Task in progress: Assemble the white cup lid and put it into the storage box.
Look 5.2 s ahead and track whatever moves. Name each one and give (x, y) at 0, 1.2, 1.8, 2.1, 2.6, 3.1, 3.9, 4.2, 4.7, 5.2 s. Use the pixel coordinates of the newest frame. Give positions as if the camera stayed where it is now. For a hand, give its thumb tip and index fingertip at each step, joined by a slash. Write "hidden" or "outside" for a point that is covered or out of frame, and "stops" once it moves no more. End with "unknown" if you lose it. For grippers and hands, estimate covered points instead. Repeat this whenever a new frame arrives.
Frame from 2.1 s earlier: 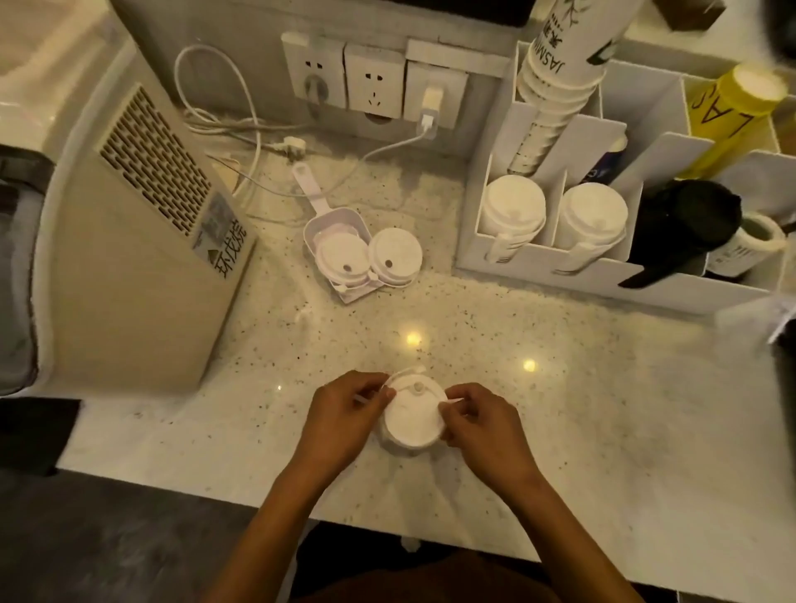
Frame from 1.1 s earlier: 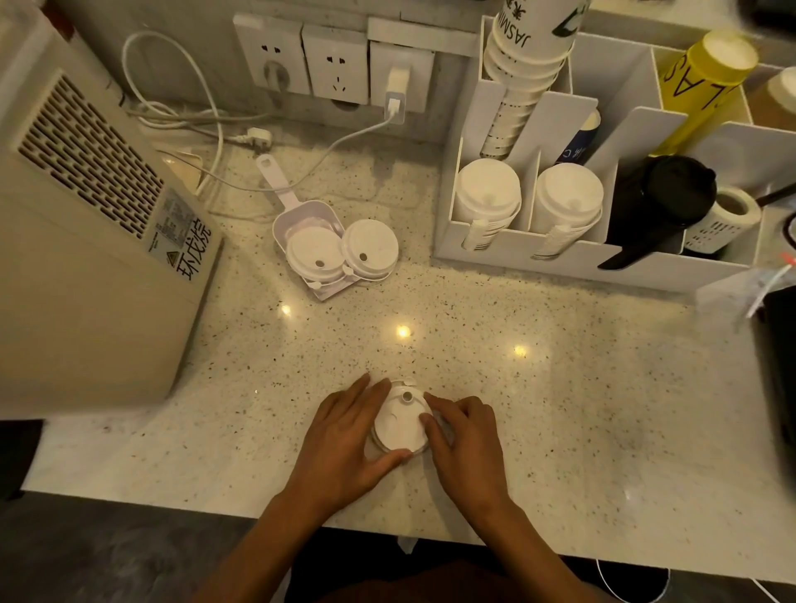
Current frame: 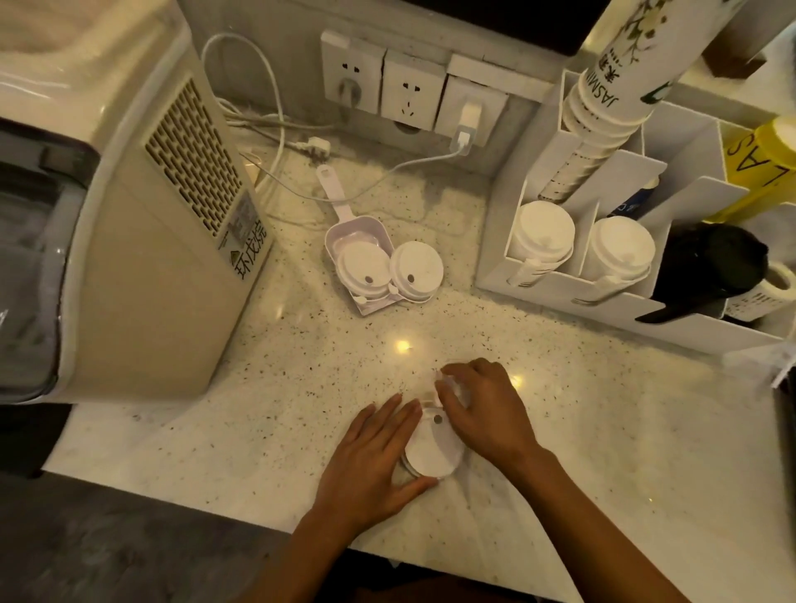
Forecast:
white cup lid: (417, 269) (444, 351) (443, 436) (422, 465) (428, 453) (432, 438) (427, 438) (429, 446) (429, 448) (424, 436)
left hand: (439, 478)/(417, 408) (435, 447)/(397, 378) (427, 465)/(427, 440) (399, 466)/(408, 440) (408, 444)/(403, 418) (415, 422)/(407, 407) (413, 416)/(392, 384) (413, 377)/(388, 342) (425, 378)/(406, 340) (421, 437)/(416, 394)
right hand: (440, 383)/(442, 368) (411, 371)/(449, 310) (416, 451)/(458, 408) (440, 477)/(451, 451) (457, 460)/(461, 454) (460, 437)/(460, 427) (461, 417)/(465, 402) (452, 365)/(478, 338) (452, 367)/(477, 337) (440, 408)/(444, 370)

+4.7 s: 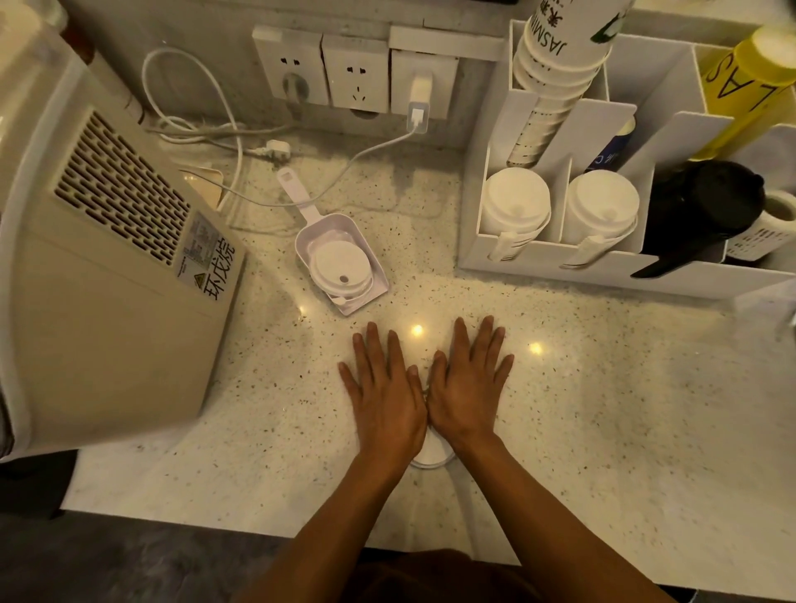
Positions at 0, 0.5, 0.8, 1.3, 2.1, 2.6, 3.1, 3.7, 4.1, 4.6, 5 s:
white cup lid: (341, 267) (341, 267) (341, 267) (341, 267) (341, 267) (328, 265) (327, 269) (365, 416) (381, 446) (394, 479) (418, 451)
left hand: (413, 370)/(391, 334) (418, 429)/(410, 386) (419, 426)/(411, 383) (432, 460)/(406, 392) (438, 460)/(407, 390) (410, 434)/(384, 381) (398, 424)/(371, 376) (383, 427)/(350, 396) (381, 465)/(375, 446) (381, 469)/(375, 452) (404, 427)/(396, 408)
right hand: (442, 354)/(465, 319) (431, 398)/(433, 359) (433, 420)/(439, 376) (423, 427)/(443, 373) (393, 356)/(415, 308) (323, 294)/(324, 236) (306, 301)/(327, 237) (329, 384)/(371, 339) (391, 402)/(403, 387) (419, 471)/(427, 466) (444, 435)/(448, 422)

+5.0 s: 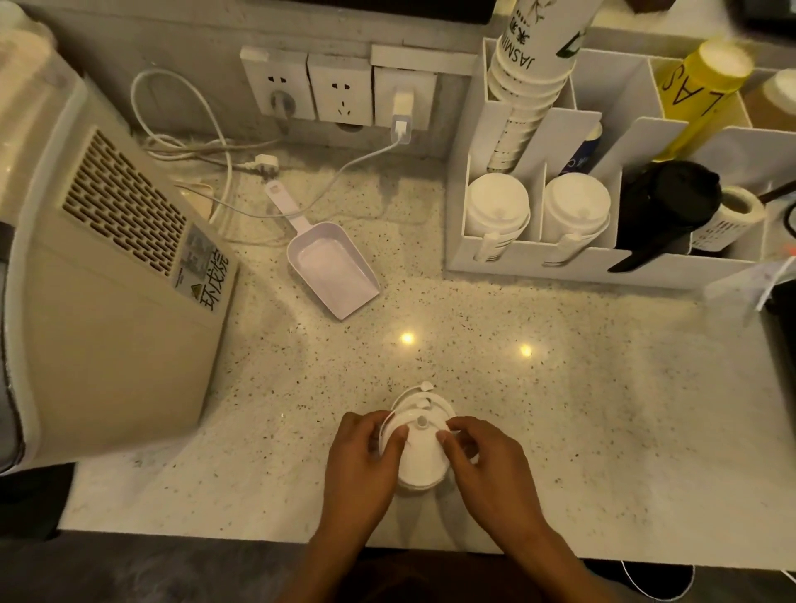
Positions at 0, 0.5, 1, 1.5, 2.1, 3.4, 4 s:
white cup lid: (417, 449) (420, 424) (424, 424) (427, 426) (427, 426) (429, 411) (431, 427)
left hand: (402, 425)/(393, 407) (407, 397)/(398, 388) (413, 401)/(400, 390) (414, 399)/(394, 391) (421, 415)/(405, 397) (439, 430)/(408, 373) (427, 434)/(414, 408)
right hand: (441, 431)/(444, 419) (444, 408)/(446, 400) (447, 405)/(448, 403) (449, 400)/(457, 404) (437, 398)/(451, 403) (455, 368)/(460, 366) (443, 388)/(444, 398)

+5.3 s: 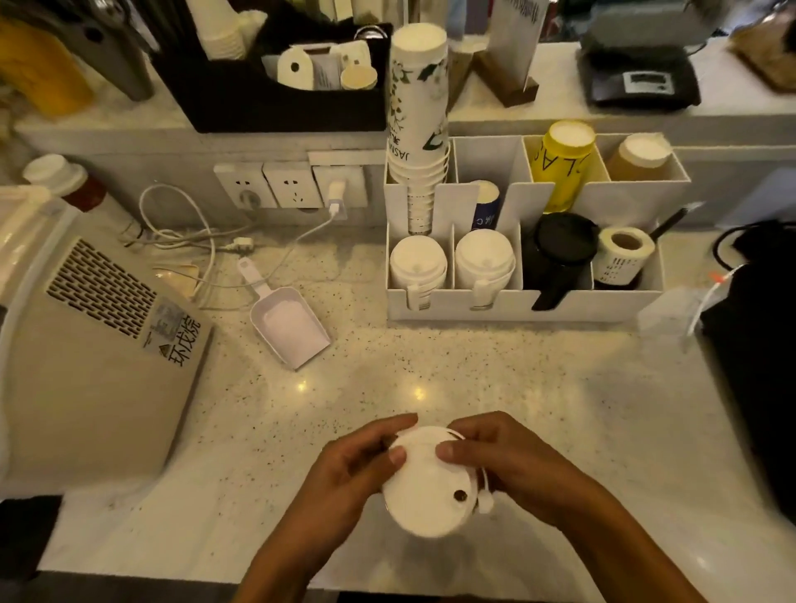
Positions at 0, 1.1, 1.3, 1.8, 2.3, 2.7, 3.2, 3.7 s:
white cup lid: (430, 481) (524, 366) (521, 349) (494, 249) (493, 244) (489, 246) (496, 242) (490, 245)
left hand: (404, 448)/(419, 419) (509, 372)/(487, 356) (496, 344)/(483, 329) (467, 247)/(452, 242) (469, 232)/(460, 238) (471, 235)/(455, 230) (479, 242)/(464, 221) (480, 250)/(469, 227)
right hand: (430, 439)/(430, 456) (559, 360)/(527, 355) (554, 343)/(546, 324) (517, 298)/(527, 250) (485, 288)/(520, 239) (482, 295)/(519, 243) (495, 282)/(503, 236) (484, 298)/(505, 235)

